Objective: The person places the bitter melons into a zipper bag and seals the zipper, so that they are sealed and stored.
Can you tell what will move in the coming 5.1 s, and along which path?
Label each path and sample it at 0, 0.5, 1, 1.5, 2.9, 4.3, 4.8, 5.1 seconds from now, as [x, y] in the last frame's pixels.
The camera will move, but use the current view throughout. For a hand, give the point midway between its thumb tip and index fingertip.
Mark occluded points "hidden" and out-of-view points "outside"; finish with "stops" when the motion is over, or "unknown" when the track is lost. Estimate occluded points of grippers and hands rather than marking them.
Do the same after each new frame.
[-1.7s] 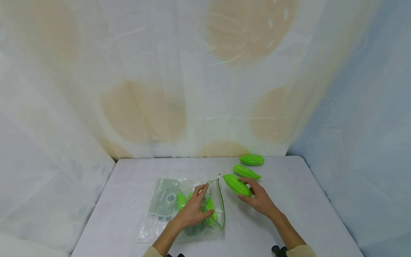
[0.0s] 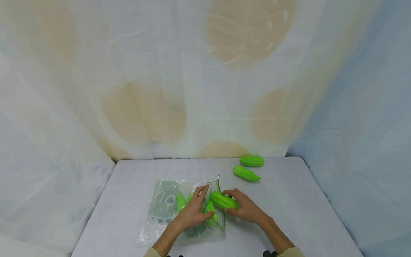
green bitter melon: [223, 201] [222, 203] [222, 204] [218, 207] [215, 209] [209, 213] stops
green bitter melon: [182, 204] [182, 204] [181, 205] [178, 208] [173, 212] [167, 215] stops
green bitter melon: [191, 200] [191, 200] [190, 201] [188, 203] [184, 206] [178, 208] stops
green bitter melon: [211, 213] [211, 214] [210, 215] [207, 215] [202, 216] [191, 205] stops

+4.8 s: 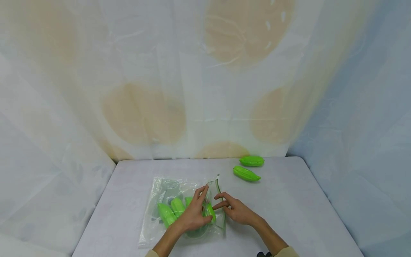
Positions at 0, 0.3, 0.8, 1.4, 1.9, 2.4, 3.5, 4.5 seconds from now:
right hand: [220, 203] [219, 202] [218, 203] [218, 204] [219, 204] [220, 203] [232, 192] [247, 178]

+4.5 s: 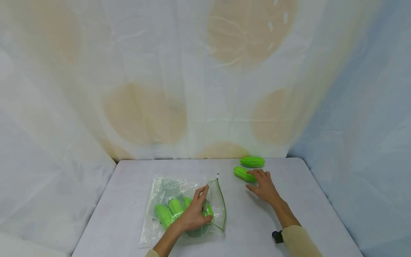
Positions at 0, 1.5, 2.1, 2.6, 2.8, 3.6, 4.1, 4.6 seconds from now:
green bitter melon: [246, 174] [246, 174] [245, 174] [245, 175] [244, 175] [239, 182] [237, 187] [231, 190]
right hand: [247, 179] [248, 175] [247, 175] [247, 175] [246, 176] [241, 184] [240, 189] [233, 193]

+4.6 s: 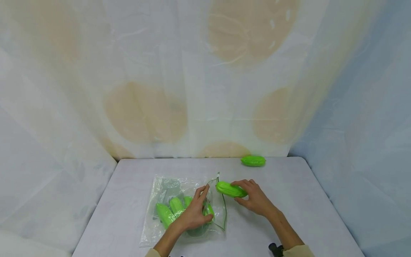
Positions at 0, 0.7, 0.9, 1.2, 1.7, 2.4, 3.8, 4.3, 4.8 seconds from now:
green bitter melon: [231, 190] [226, 193] [227, 193] [226, 193] [225, 193] [220, 192] [211, 190] [208, 190] [207, 190]
right hand: [234, 192] [227, 195] [228, 195] [227, 195] [226, 194] [224, 192] stops

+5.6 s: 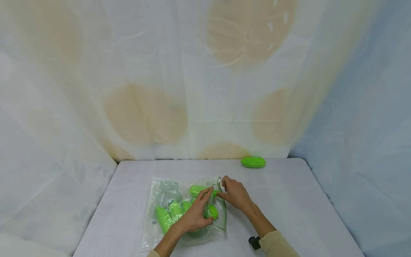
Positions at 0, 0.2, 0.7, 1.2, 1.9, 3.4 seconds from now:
right hand: [221, 191] [221, 191] [221, 192] [223, 192] [235, 184] unknown

